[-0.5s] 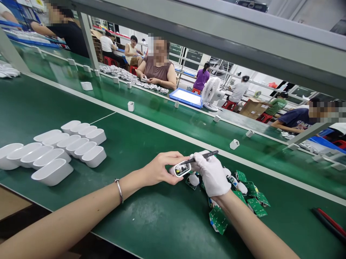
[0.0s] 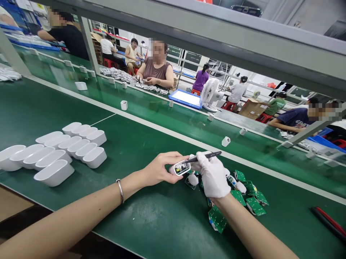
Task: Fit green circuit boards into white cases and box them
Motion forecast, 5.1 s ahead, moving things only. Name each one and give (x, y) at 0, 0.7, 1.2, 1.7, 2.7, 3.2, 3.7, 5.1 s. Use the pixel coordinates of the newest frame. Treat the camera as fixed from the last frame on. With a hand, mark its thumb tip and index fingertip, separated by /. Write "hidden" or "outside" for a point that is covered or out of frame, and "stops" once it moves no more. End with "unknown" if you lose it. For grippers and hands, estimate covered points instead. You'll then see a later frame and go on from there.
black tweezers: (205, 156) (172, 201) stops
white case with circuit board: hidden hidden (223, 139) (214, 136) stops
white plastic case: (97, 137) (97, 137) (97, 137) (96, 137) (145, 145) (163, 158) (179, 162) (177, 153)
white plastic case: (81, 129) (81, 129) hidden hidden (115, 144) stops
white plastic case: (71, 128) (71, 128) hidden hidden (109, 139) stops
green circuit board with white pad: hidden hidden hidden hidden (189, 151) (199, 150) (195, 158) (195, 157)
left hand: (182, 177)/(193, 160) (180, 167)/(180, 140) (107, 126)/(97, 119) (100, 134)/(88, 129) (147, 152)/(147, 148) (164, 174)/(162, 162) (177, 173)/(183, 156) (178, 162)/(179, 147)
right hand: (197, 152)/(197, 156) (178, 176)/(182, 161) (217, 137)/(219, 140) (195, 154)/(192, 148) (191, 159)/(185, 145) (204, 154)/(200, 146) (198, 163)/(195, 153) (200, 164)/(201, 149)

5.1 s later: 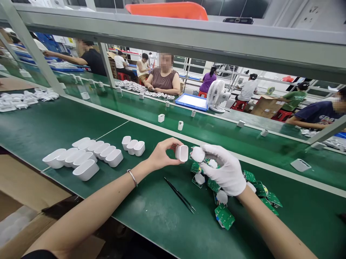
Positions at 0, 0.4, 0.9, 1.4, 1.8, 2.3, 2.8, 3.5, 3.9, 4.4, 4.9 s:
white plastic case: (182, 153) (171, 156) (172, 154) (178, 157) hidden hidden (172, 156) (236, 138) (233, 140) (226, 144) (226, 144)
white plastic case: (139, 148) (139, 148) (139, 148) (139, 148) (139, 148) (139, 148) (139, 148) hidden hidden (170, 149) (176, 154)
green circuit board with white pad: (198, 155) (190, 159) (187, 160) (189, 162) (186, 162) (187, 164) hidden hidden hidden hidden hidden
left hand: (183, 160)/(183, 147) (179, 158)/(188, 150) (181, 160)/(187, 147) (185, 162)/(189, 150) (191, 173)/(191, 152) (193, 177)/(194, 154) (191, 167)/(190, 150) (151, 149)/(148, 139) (140, 147)/(144, 148) (174, 156)/(172, 145) (180, 162)/(178, 154)
right hand: (202, 161)/(203, 147) (194, 167)/(194, 154) (191, 167)/(187, 168) (190, 164)/(183, 162) (190, 162)/(196, 142) (184, 162)/(186, 148) (189, 161)/(190, 151) (236, 137)/(237, 136) (238, 144)/(240, 139) (202, 153)/(204, 154) (206, 161)/(207, 162)

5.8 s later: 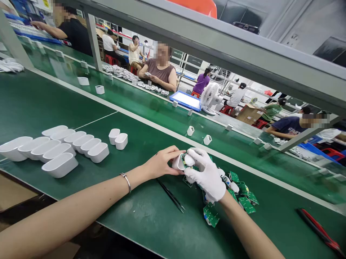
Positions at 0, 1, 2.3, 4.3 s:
white plastic case: (179, 162) (180, 161) (179, 162) (175, 154)
green circuit board with white pad: (189, 160) (188, 163) (192, 168) (176, 153)
left hand: (182, 173)/(187, 153) (177, 163)/(187, 153) (183, 166)/(190, 154) (178, 162)/(183, 153)
right hand: (186, 167)/(186, 150) (192, 169)/(192, 172) (184, 170)/(180, 167) unknown

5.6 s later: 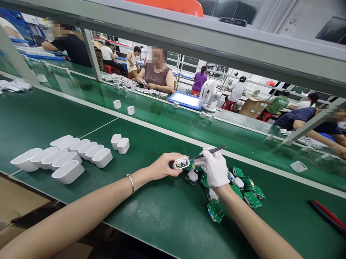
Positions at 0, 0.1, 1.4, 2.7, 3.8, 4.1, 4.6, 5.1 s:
black tweezers: (208, 153) (211, 154) (182, 187) stops
white plastic case: (181, 163) (180, 161) (126, 112) stops
white plastic case: (123, 145) (123, 145) (151, 146) (173, 154) (172, 157) (173, 159) (173, 162) hidden
green circuit board with white pad: hidden hidden hidden (220, 158) (189, 160) (187, 163) (186, 165) (182, 164)
left hand: (181, 170)/(189, 162) (181, 168)/(188, 160) (153, 154)/(155, 145) (177, 164)/(177, 149) (180, 165)/(185, 145) (179, 164)/(186, 150) (179, 164)/(187, 154) (186, 174)/(186, 156)
right hand: (202, 150)/(202, 149) (204, 152)/(202, 149) (204, 150)/(210, 152) (223, 156)/(220, 149) (189, 166)/(195, 153) (188, 171)/(191, 158) (190, 170)/(190, 162) (184, 179)/(191, 157)

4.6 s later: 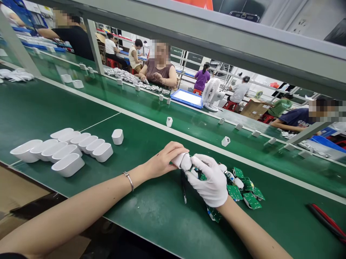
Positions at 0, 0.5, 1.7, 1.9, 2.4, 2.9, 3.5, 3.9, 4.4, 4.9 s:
white plastic case: (181, 160) (183, 162) (228, 142) (221, 140) (197, 134) stops
white plastic case: (117, 136) (117, 136) hidden hidden (157, 140) (174, 147) (175, 154) (176, 155) (179, 157) (178, 158)
green circuit board with white pad: hidden hidden (202, 160) (202, 160) (205, 152) (208, 143) (184, 156) (182, 156) (183, 156) (185, 159)
left hand: (180, 162)/(189, 153) (187, 172)/(188, 154) (128, 146)/(124, 138) (126, 144)/(126, 139) (162, 147)/(158, 139) (177, 155)/(180, 139) (173, 159)/(186, 145) (175, 160)/(185, 149) (178, 160)/(185, 149) (176, 161)/(188, 152)
right hand: (191, 169)/(192, 160) (185, 178)/(194, 155) (226, 141)/(226, 141) (221, 144)/(223, 144) (201, 154)/(203, 152) (207, 151)/(207, 138) (189, 159)/(181, 158) (184, 158)/(188, 142) (182, 159)/(183, 145) (187, 160)/(182, 160)

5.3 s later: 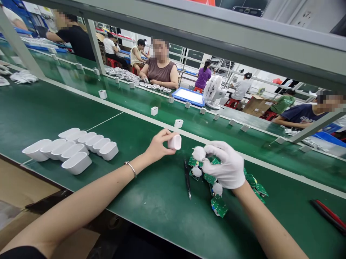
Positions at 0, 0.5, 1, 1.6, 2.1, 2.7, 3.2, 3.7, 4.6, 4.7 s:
white plastic case: (175, 142) (180, 151) (180, 151) (180, 154) (184, 156) (181, 154) (179, 150) (180, 152) (182, 154) (184, 156)
green circuit board with white pad: (198, 155) (190, 155) (190, 154) (187, 154) (186, 154) (187, 154) (192, 157) (189, 155) (184, 154) (185, 155)
left hand: (175, 150)/(182, 139) (181, 154)/(189, 143) (179, 154)/(189, 143) (180, 157)/(190, 146) (185, 160)/(192, 149) (180, 157)/(191, 147) (178, 154)/(187, 143) (179, 154)/(190, 145) (181, 158)/(190, 147) (182, 160)/(191, 149)
right hand: (206, 157)/(201, 155) (198, 157)/(194, 152) (196, 156)/(193, 152) (190, 155)/(187, 152) (185, 156)/(186, 143) (189, 157)/(186, 153) (200, 158)/(197, 156) (196, 157)/(193, 153) (190, 155)/(192, 142) (188, 154)/(190, 141)

